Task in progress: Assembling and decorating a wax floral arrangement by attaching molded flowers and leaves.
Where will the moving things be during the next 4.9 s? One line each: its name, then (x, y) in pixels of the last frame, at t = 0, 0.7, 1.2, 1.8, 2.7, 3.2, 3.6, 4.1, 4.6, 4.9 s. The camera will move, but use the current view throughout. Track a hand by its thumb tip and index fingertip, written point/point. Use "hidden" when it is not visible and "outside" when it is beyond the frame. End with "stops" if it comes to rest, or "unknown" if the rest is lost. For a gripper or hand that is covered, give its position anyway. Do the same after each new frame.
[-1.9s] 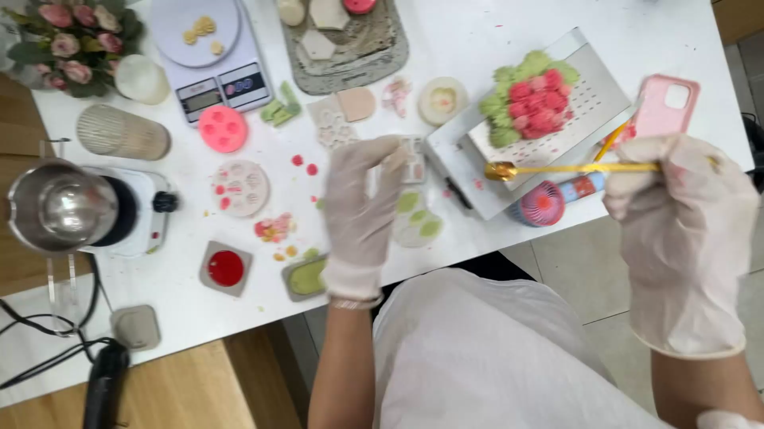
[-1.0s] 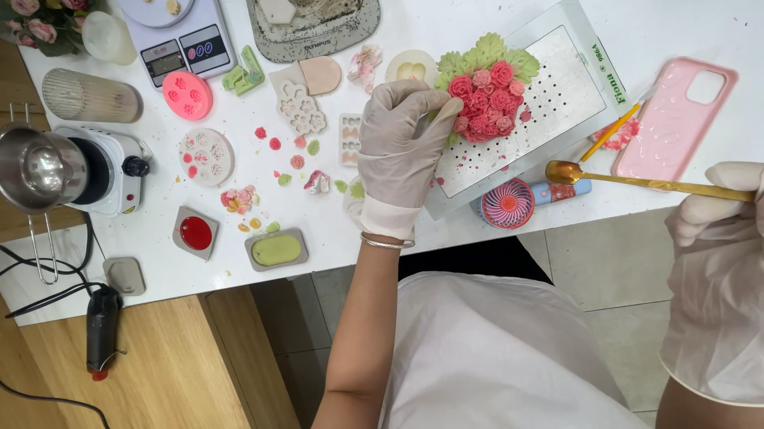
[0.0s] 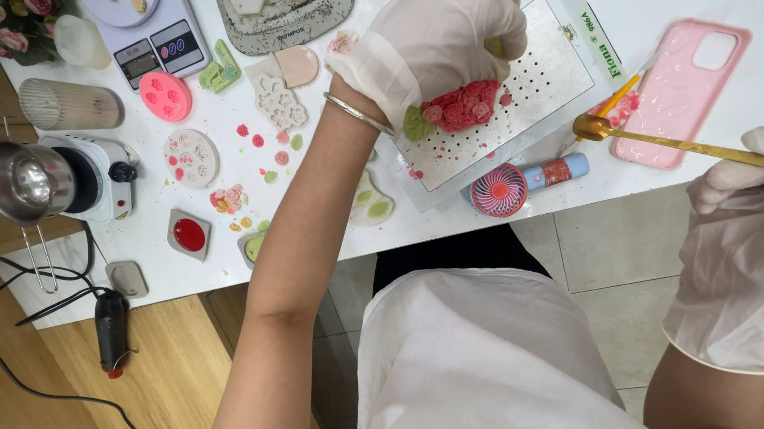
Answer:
long gold spoon: (680, 144) (673, 126) (626, 105) (616, 108) (613, 126) (611, 131) (610, 128) (609, 123) (611, 116) (612, 122)
left hand: (498, 68)/(506, 51) (501, 34)/(517, 18) (506, 49)/(499, 31) (460, 70)/(419, 33) (474, 104)/(513, 73) (466, 120)/(510, 89) (475, 113)/(504, 92) (466, 116)/(503, 88) (454, 118)/(502, 79) (458, 120)/(503, 77)
right hand: (730, 158)/(733, 200) (731, 134)/(751, 157) (704, 119)/(672, 140) (711, 133)/(652, 138) (697, 139)/(649, 153) (698, 142)/(646, 158) (694, 135)/(643, 148) (698, 127)/(637, 146) (701, 117)/(633, 139) (712, 134)/(648, 151)

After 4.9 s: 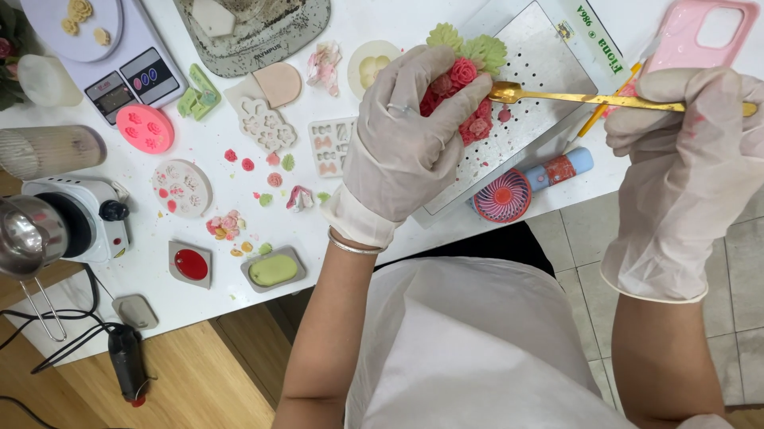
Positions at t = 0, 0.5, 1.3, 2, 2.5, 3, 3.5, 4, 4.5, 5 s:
long gold spoon: (617, 101) (622, 102) (630, 104) (637, 89) (676, 100) (696, 105) (736, 88) outside outside (740, 5)
left hand: (444, 126)/(487, 76) (457, 116)/(481, 73) (458, 125)/(485, 81) (449, 128)/(488, 94) (445, 121)/(482, 95) (435, 123)/(457, 72) (508, 99)/(438, 28) (471, 104)/(397, 69) (506, 168)/(382, 100) (481, 184)/(407, 92)

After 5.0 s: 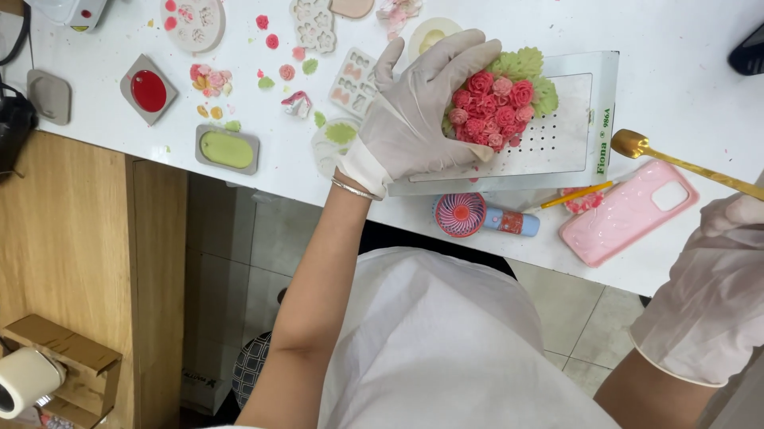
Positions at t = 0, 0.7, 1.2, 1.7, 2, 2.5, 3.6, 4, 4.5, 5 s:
long gold spoon: (698, 170) (704, 171) (708, 171) (695, 145) (683, 119) (748, 87) (756, 81) (703, 85) (686, 68) (688, 31)
left hand: (490, 164)/(490, 44) (486, 96)/(503, 58) (521, 99)/(532, 65) (527, 99)/(530, 78) (523, 103)/(528, 84) (537, 81)/(543, 61) (540, 67)/(544, 48) (545, 81)/(552, 59) (543, 87)/(541, 66) (543, 85)/(541, 64)
right hand: (745, 219)/(720, 229) (750, 232)/(730, 240) (753, 234)/(733, 238) unknown

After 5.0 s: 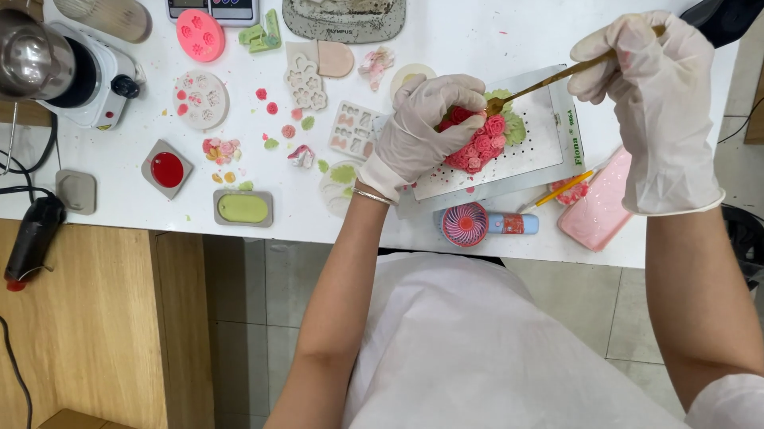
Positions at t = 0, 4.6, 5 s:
long gold spoon: (571, 72) hidden (233, 84)
left hand: (480, 124)/(474, 109) (362, 135)/(360, 112) (71, 189)/(6, 179)

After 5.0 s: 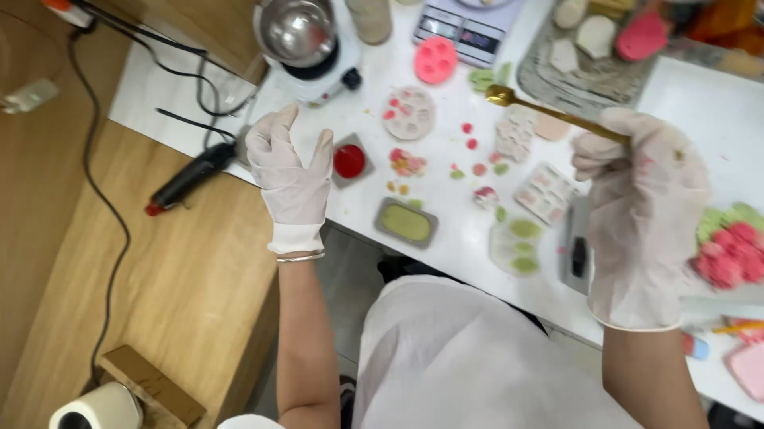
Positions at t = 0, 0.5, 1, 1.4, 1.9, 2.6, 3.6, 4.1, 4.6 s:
long gold spoon: (573, 120) (351, 5) (346, 1) (357, 19) (373, 26) (431, 30) outside hidden hidden
steel melting pot with wire handle: (296, 30) (296, 30) (328, 22) (313, 28) (318, 20) (323, 18) (336, 21) stops
left hand: (334, 137)/(302, 109) (292, 80)/(254, 55) (315, 83)/(308, 96) (302, 88)/(294, 95) (310, 86)/(300, 94) (315, 84)/(310, 88) outside outside outside
right hand: (666, 138)/(618, 132) outside outside outside/(367, 9) outside/(386, 9) (478, 4)/(451, 21) outside unknown

